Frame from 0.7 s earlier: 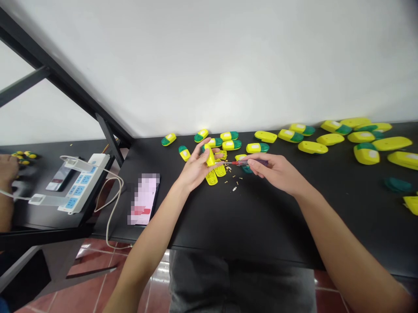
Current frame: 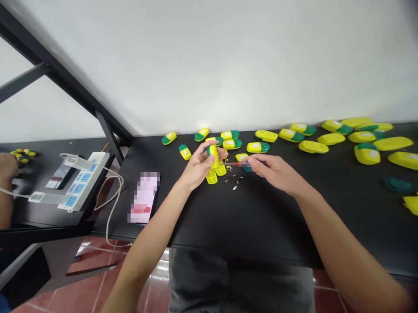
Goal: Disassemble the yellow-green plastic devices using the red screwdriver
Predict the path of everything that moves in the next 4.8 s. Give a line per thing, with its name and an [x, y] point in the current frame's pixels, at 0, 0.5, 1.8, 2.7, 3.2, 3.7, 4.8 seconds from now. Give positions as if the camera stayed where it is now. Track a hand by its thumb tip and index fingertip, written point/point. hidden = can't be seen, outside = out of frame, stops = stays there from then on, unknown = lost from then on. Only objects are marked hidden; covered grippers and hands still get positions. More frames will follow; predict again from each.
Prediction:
red screwdriver: [243, 163] [240, 168] [242, 167] [241, 167] [252, 156] [251, 159] [250, 164]
yellow plastic device body: [213, 156] [215, 154] [215, 157] [215, 159] [217, 158] [223, 158] [226, 158]
green plastic cap: [209, 150] [213, 152] [212, 152] [212, 153] [213, 153] [220, 155] [224, 156]
left hand: [218, 156]/[218, 144] [224, 158]/[221, 149] [223, 154]/[218, 146] [223, 156]/[219, 147] [223, 155]/[222, 145] [229, 161]/[230, 145] [233, 163]/[234, 144]
right hand: [246, 159]/[243, 169] [240, 168]/[245, 180] [242, 167]/[240, 173] [243, 168]/[240, 173] [255, 156]/[251, 160] [249, 158]/[254, 172] [246, 164]/[248, 174]

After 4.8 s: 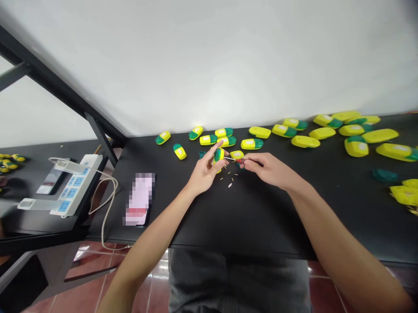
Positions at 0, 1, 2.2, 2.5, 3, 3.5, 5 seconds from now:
right hand: [240, 162]/[242, 172] [241, 158]/[243, 169] [241, 159]/[237, 158] [241, 160]/[239, 163] [241, 160]/[240, 162] [242, 164]/[239, 165] [242, 164]/[236, 160]

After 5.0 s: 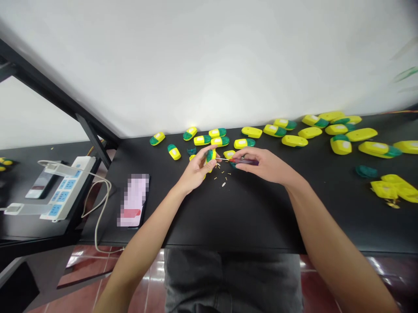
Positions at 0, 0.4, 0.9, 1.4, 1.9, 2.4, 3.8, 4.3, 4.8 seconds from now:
red screwdriver: [237, 161] [237, 159] [241, 164] [240, 161] [234, 167] [228, 167] [227, 166] [230, 168] [237, 167]
yellow plastic device body: [212, 157] [212, 157] [208, 156] [206, 156] [207, 157] [204, 157] [203, 158] [206, 160] [207, 160]
green plastic cap: [209, 156] [209, 156] [205, 151] [201, 151] [203, 151] [200, 151] [196, 152] [198, 153] [200, 155]
left hand: [219, 161]/[219, 147] [219, 161]/[219, 148] [214, 156]/[212, 142] [209, 152]/[211, 140] [212, 155]/[212, 143] [210, 152]/[208, 143] [209, 150]/[199, 133] [214, 154]/[199, 133] [219, 159]/[207, 137]
right hand: [235, 164]/[229, 159] [236, 161]/[228, 159] [240, 160]/[240, 169] [238, 166]/[232, 164] [232, 168]/[237, 178] [228, 167]/[228, 175] [227, 167]/[230, 176] [227, 171]/[227, 173] [232, 174]/[240, 176]

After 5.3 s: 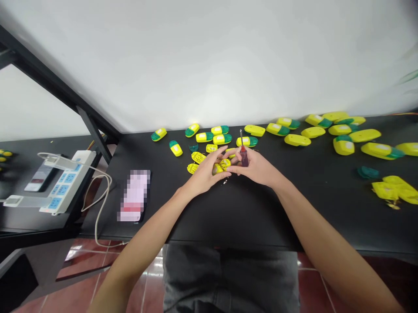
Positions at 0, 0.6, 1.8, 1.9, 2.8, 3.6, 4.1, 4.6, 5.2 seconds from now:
red screwdriver: [243, 151] [249, 150] [253, 143] [252, 142] [240, 164] [239, 164] [236, 158] [238, 157] [237, 155]
yellow plastic device body: [222, 165] [225, 162] [221, 156] [217, 153] [214, 152] [212, 153] [208, 149] stops
green plastic cap: [205, 167] [209, 185] stops
left hand: [231, 175]/[230, 147] [223, 165]/[221, 145] [226, 168]/[224, 150] [220, 159]/[219, 147] [220, 164]/[217, 145] [219, 165]/[216, 147] [215, 156]/[211, 145] [216, 158]/[212, 145] [216, 154]/[214, 145]
right hand: [225, 169]/[230, 162] [229, 163]/[248, 159] [237, 150]/[248, 157] [241, 148]/[247, 157] [238, 165]/[253, 176] [235, 164]/[243, 177] [236, 158]/[233, 165] [237, 159]/[236, 159] [238, 154]/[233, 158]

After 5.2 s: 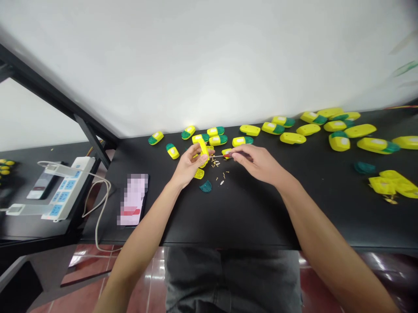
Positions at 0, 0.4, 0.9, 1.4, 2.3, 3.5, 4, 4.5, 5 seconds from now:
red screwdriver: [232, 156] [232, 156] [233, 158] [233, 158] [234, 160] [233, 157] [235, 155] [248, 143] [234, 153]
yellow plastic device body: [204, 149] [204, 149] [207, 150] [207, 150] [209, 151] [207, 152] [208, 150] [215, 158] [218, 162]
left hand: [210, 156]/[209, 147] [211, 155]/[207, 145] [213, 158]/[209, 149] [213, 160]/[207, 148] [214, 160]/[210, 148] [213, 158]/[211, 149] [212, 157]/[208, 143] [218, 165]/[216, 152] [222, 167]/[220, 157]
right hand: [232, 155]/[228, 159] [231, 158]/[228, 161] [232, 160]/[230, 163] [234, 160]/[228, 158] [232, 163]/[226, 161] [235, 158]/[228, 157] [237, 158]/[231, 157] [231, 155]/[244, 157] [223, 168]/[226, 163]

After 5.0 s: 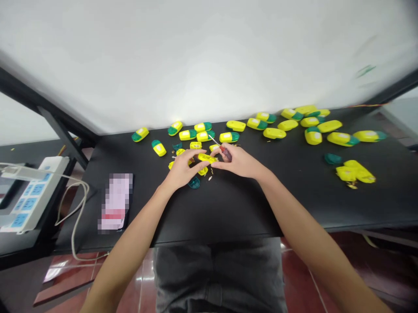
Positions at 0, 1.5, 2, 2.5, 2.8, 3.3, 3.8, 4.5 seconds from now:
red screwdriver: [221, 149] [279, 132] [278, 131] [275, 132] [271, 135] [248, 140] [230, 151] [227, 150]
yellow plastic device body: [206, 158] [225, 162] [225, 162] [225, 162] [225, 162] [225, 162] [223, 163] [214, 166]
small yellow plastic cover: [203, 170] [202, 160] [201, 157] [200, 154] [200, 157] [200, 164] stops
left hand: [210, 163]/[208, 154] [200, 165]/[205, 154] [200, 162]/[206, 151] [201, 160]/[204, 152] [202, 161]/[204, 153] [199, 168]/[204, 159] [188, 152]/[195, 145] [212, 173]/[214, 157]
right hand: [211, 165]/[214, 159] [266, 146]/[271, 147] [265, 147]/[269, 147] [261, 145]/[265, 143] [260, 147]/[272, 144] [230, 152]/[251, 149] [223, 166]/[233, 161] [212, 175]/[231, 162]

